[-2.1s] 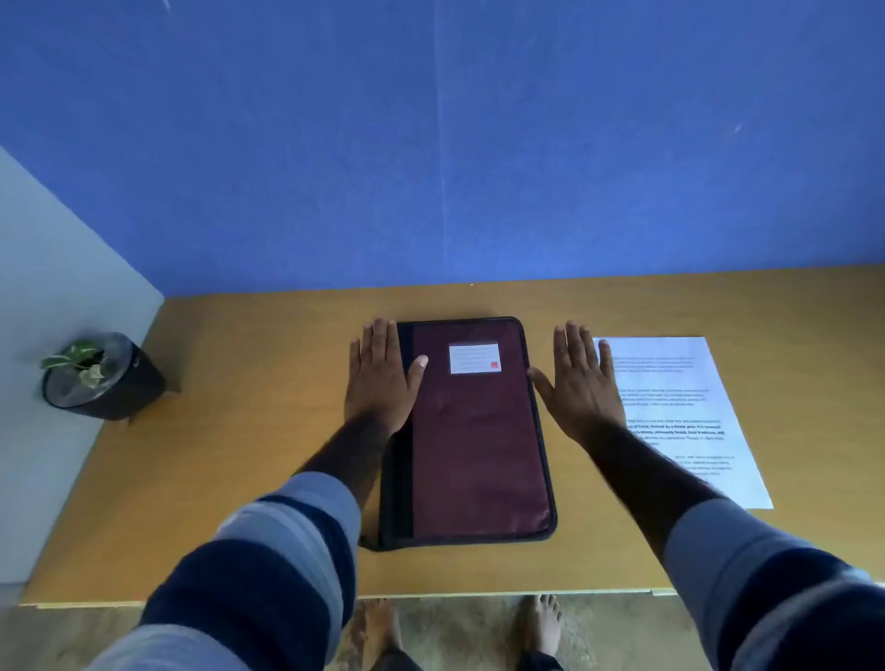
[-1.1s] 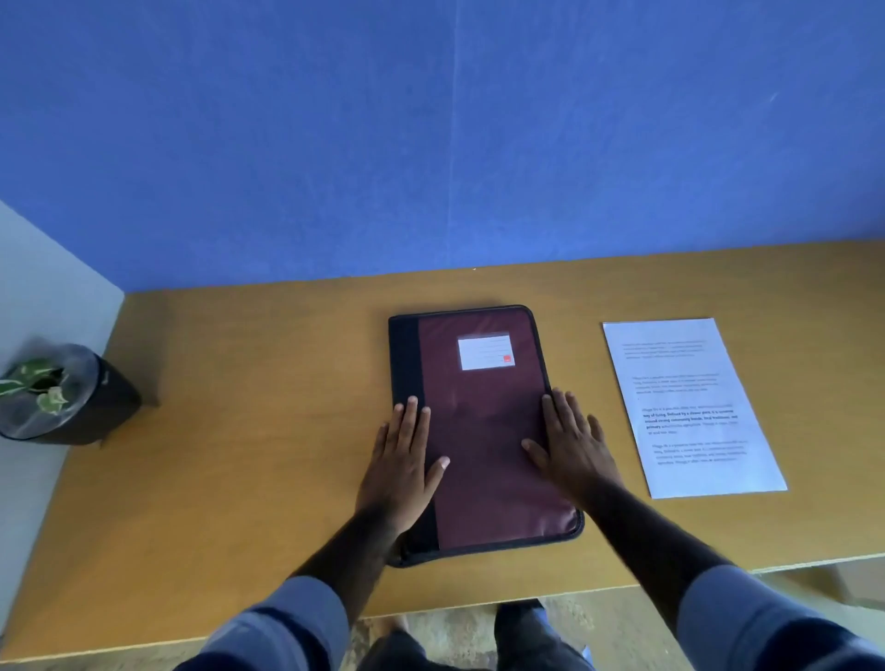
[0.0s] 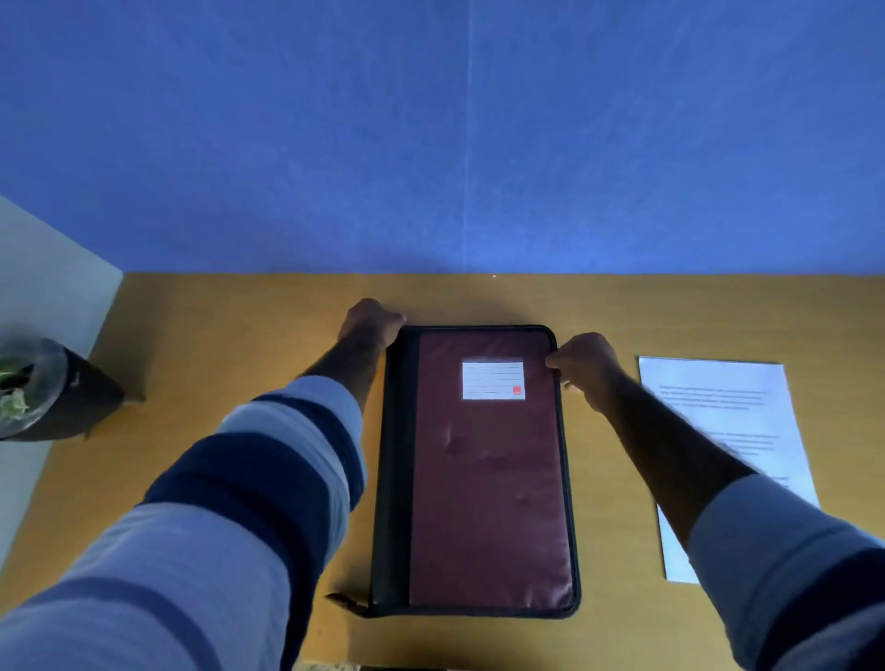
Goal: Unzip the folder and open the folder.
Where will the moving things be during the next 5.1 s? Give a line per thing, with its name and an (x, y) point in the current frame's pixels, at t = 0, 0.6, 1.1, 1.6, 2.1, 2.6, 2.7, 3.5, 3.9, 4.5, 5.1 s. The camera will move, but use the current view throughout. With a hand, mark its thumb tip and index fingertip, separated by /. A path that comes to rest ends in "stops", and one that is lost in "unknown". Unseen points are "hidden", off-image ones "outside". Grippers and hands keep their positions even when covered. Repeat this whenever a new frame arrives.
left hand: (404, 318)/(382, 328) (422, 317)/(414, 320) (478, 314)/(475, 312) (555, 328)/(548, 323) (526, 321)/(525, 326) (527, 315)/(530, 320) (523, 315)/(528, 322) (519, 320)/(528, 327) (520, 321)/(524, 324) (586, 433)/(553, 377) (523, 624)/(487, 526)
right hand: (553, 370)/(557, 371) (556, 368)/(557, 368) (562, 369)/(563, 367) (560, 357)/(557, 356) (577, 349)/(558, 333) (572, 342)/(559, 341) (575, 347)/(560, 346) (578, 426)/(571, 429) (581, 493)/(577, 496) (592, 515)/(584, 515) (600, 539)/(588, 530)

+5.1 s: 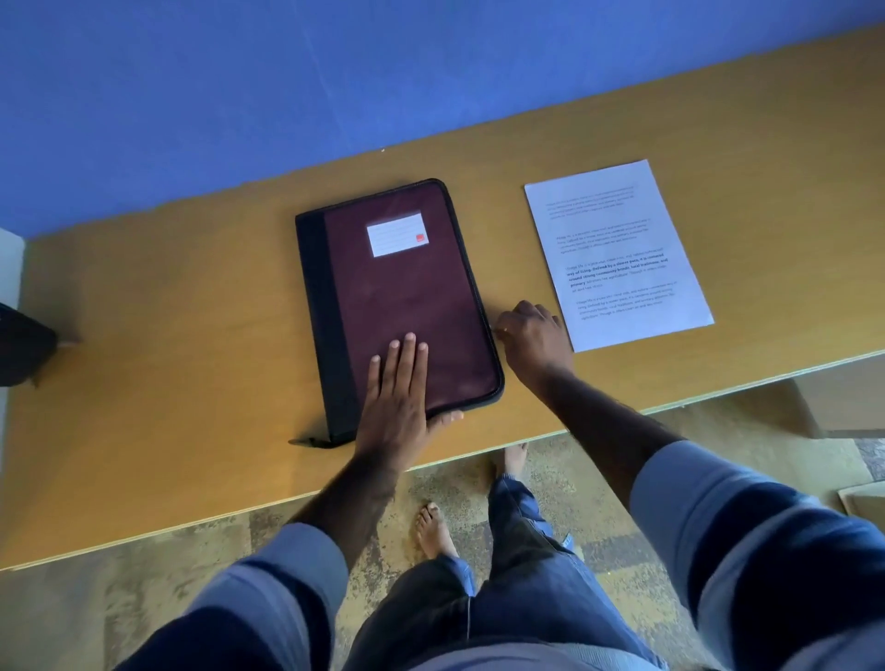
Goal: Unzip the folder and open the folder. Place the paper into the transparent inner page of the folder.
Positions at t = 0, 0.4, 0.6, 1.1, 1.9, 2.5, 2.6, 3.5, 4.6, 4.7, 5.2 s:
maroon zippered document folder: (396, 307) (396, 307) (395, 306) (394, 307) (393, 306) (394, 307) (394, 307) (364, 313) (304, 337) (308, 338) (314, 347)
left hand: (459, 411)/(415, 348) (462, 408)/(418, 344) (455, 402)/(420, 342) (472, 435)/(439, 437) (447, 424)/(439, 425) (323, 461)/(318, 467) (312, 465)/(305, 470) (324, 280)/(300, 256) (127, 393)/(108, 366) (139, 401)/(119, 375) (164, 424)/(142, 402)
right hand: (512, 333)/(502, 331) (526, 393)/(515, 391) (510, 418)/(500, 414) (505, 395)/(507, 398) (497, 367)/(504, 377) (499, 370)/(507, 379) (497, 368)/(504, 377) (364, 378)/(366, 370) (437, 372)/(446, 327) (438, 374)/(446, 330) (444, 394)/(458, 352)

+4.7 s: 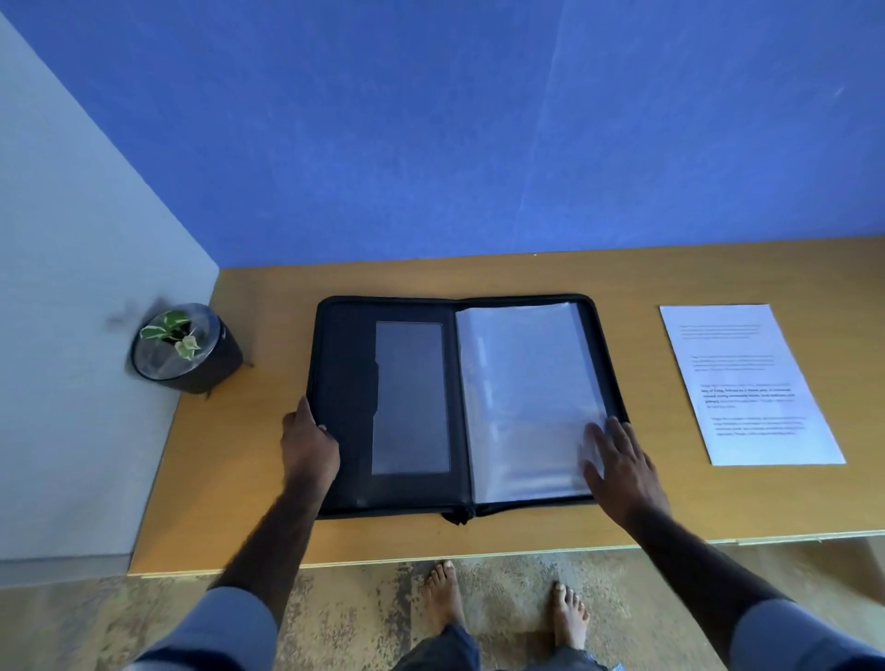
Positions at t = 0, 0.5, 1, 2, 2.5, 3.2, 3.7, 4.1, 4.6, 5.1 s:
stack of printed white paper: (745, 379) (745, 379) (745, 379) (745, 379) (745, 379) (747, 381) (756, 378) (790, 334) (838, 297) (830, 309)
left hand: (318, 432)/(301, 404) (328, 458)/(309, 433) (445, 446)/(425, 405) (565, 438)/(545, 400) (718, 422)/(698, 357) (717, 434)/(702, 361) (718, 431)/(704, 361) (765, 329)/(762, 322) (818, 297)/(821, 279) (806, 303)/(807, 288)
right hand: (587, 461)/(596, 421) (590, 482)/(602, 444) (573, 460)/(596, 420) (618, 444)/(619, 422) (772, 358)/(773, 334) (758, 329)/(761, 307) (809, 372)/(809, 374) (846, 333)/(828, 325) (870, 311)/(864, 295) (876, 325)/(866, 308)

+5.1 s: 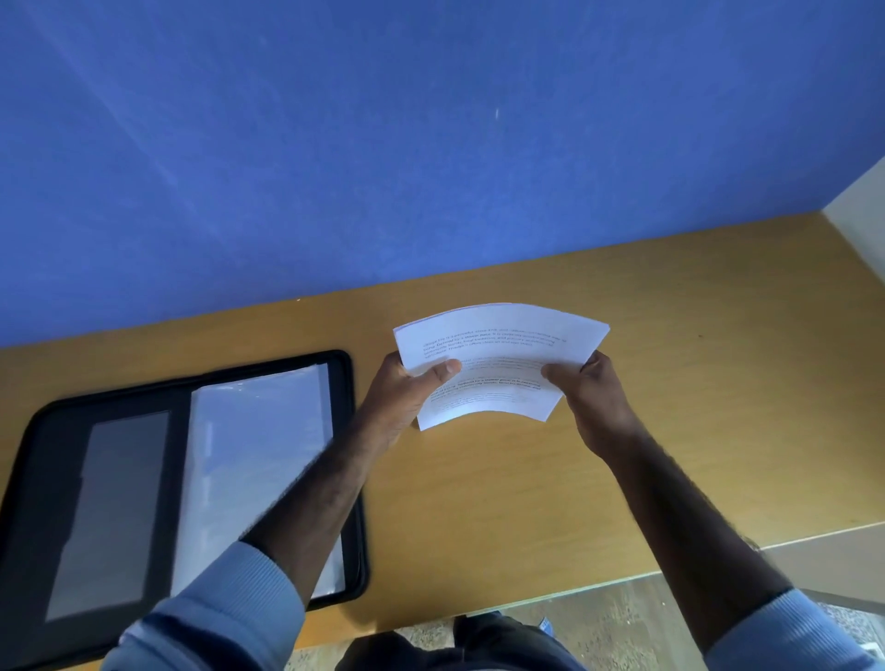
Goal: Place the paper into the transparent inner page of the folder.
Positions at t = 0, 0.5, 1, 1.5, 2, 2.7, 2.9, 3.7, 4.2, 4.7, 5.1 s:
stack of printed white paper: (495, 364) (499, 367) (499, 367) (474, 357) (309, 340) (276, 286) (255, 273) (191, 267) (178, 285) (164, 301) (190, 306)
left hand: (458, 363)/(460, 346) (459, 366)/(464, 349) (459, 370)/(463, 351) (425, 359)/(427, 342) (257, 351)/(259, 331) (227, 399)/(230, 383) (222, 392)/(226, 391) (251, 385)/(250, 388) (263, 381)/(263, 383) (265, 370)/(273, 368) (265, 353)/(280, 360)
right hand: (545, 375)/(530, 359) (550, 379)/(536, 363) (552, 386)/(535, 373) (528, 371)/(518, 361) (385, 368)/(380, 367) (334, 311)/(323, 312) (316, 292)/(307, 293) (265, 270)/(267, 276) (249, 285)/(249, 289) (237, 298)/(235, 303) (260, 303)/(260, 311)

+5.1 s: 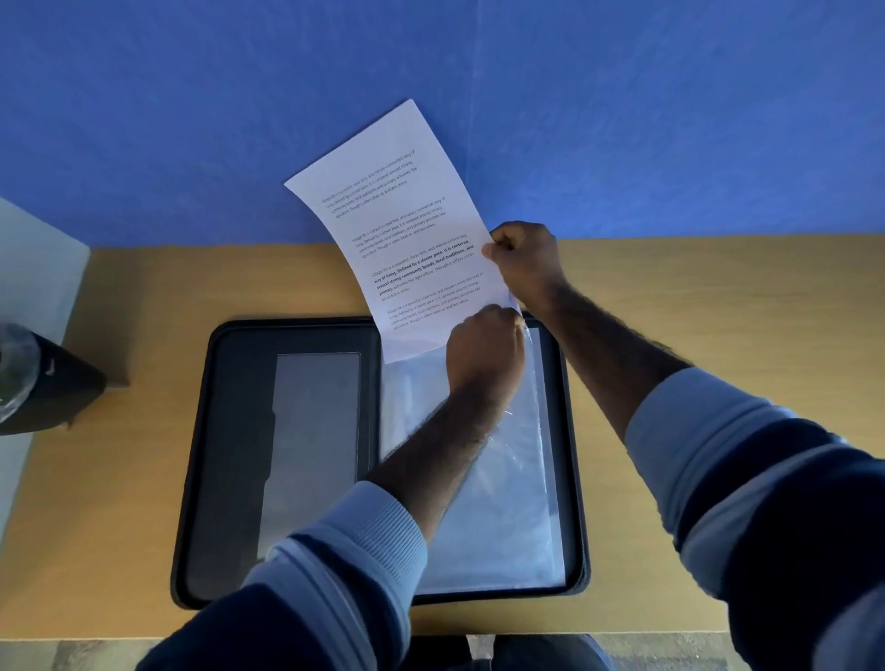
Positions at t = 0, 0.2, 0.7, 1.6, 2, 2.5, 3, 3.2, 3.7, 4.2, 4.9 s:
stack of printed white paper: (407, 241) (418, 250) (417, 253) (437, 270) (448, 292) (452, 308) (457, 376) (455, 385) (459, 411) (465, 452) (466, 454)
left hand: (509, 316)/(515, 325) (510, 318)/(510, 327) (508, 311)/(511, 313) (490, 327)/(496, 331) (456, 323)/(468, 328) (453, 323)/(467, 328) (463, 320)/(471, 327) (462, 319)/(470, 323) (468, 326)/(470, 331) (480, 343)/(471, 326) (433, 389)/(410, 347)
right hand: (492, 250)/(491, 260) (499, 256)/(497, 263) (498, 262)/(497, 265) (511, 301)/(516, 303) (506, 311)/(506, 306) (505, 266)/(517, 265) (516, 330)/(508, 322) (513, 327)/(508, 328) (525, 328)/(523, 337) (517, 331)/(509, 331) (526, 327)/(512, 329)

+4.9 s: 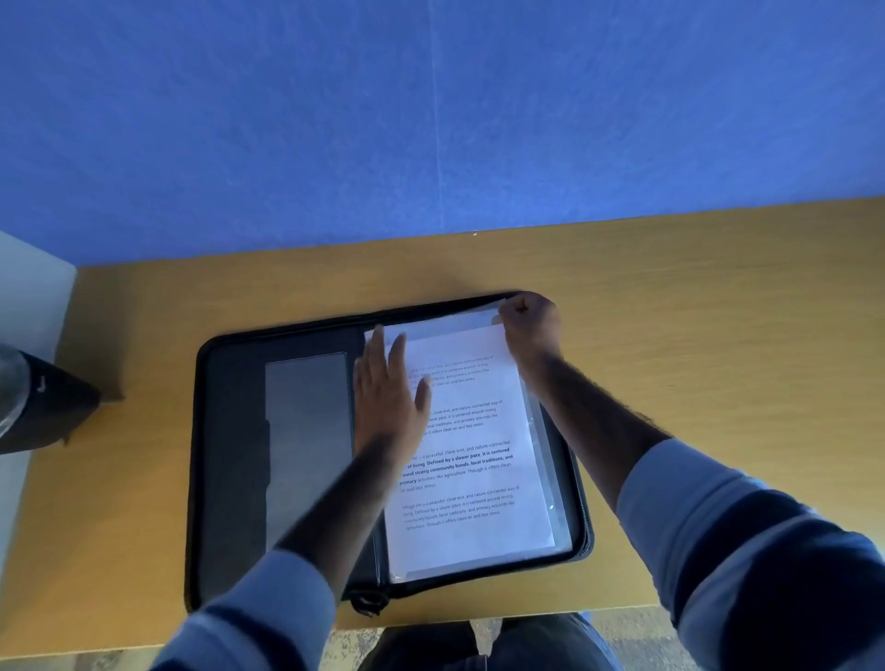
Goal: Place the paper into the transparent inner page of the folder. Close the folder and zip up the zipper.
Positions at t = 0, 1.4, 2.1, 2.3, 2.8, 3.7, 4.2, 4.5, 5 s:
maroon zippered document folder: (375, 447) (375, 447) (379, 447) (377, 449) (316, 504) (430, 456) (482, 440) (480, 438) (492, 416)
left hand: (422, 380)/(396, 340) (404, 474)/(364, 429) (189, 509)/(173, 502) (179, 504)/(176, 503) (78, 493)/(155, 480) (397, 493)/(391, 454) (437, 500)/(391, 454) (437, 499)/(393, 449) (430, 463)/(400, 419)
right hand: (511, 313)/(496, 316) (480, 457)/(505, 404) (506, 484)/(526, 432) (467, 499)/(499, 445) (260, 504)/(303, 444) (426, 465)/(431, 390) (559, 451)/(557, 418) (557, 461)/(566, 439) (565, 428)/(577, 395)

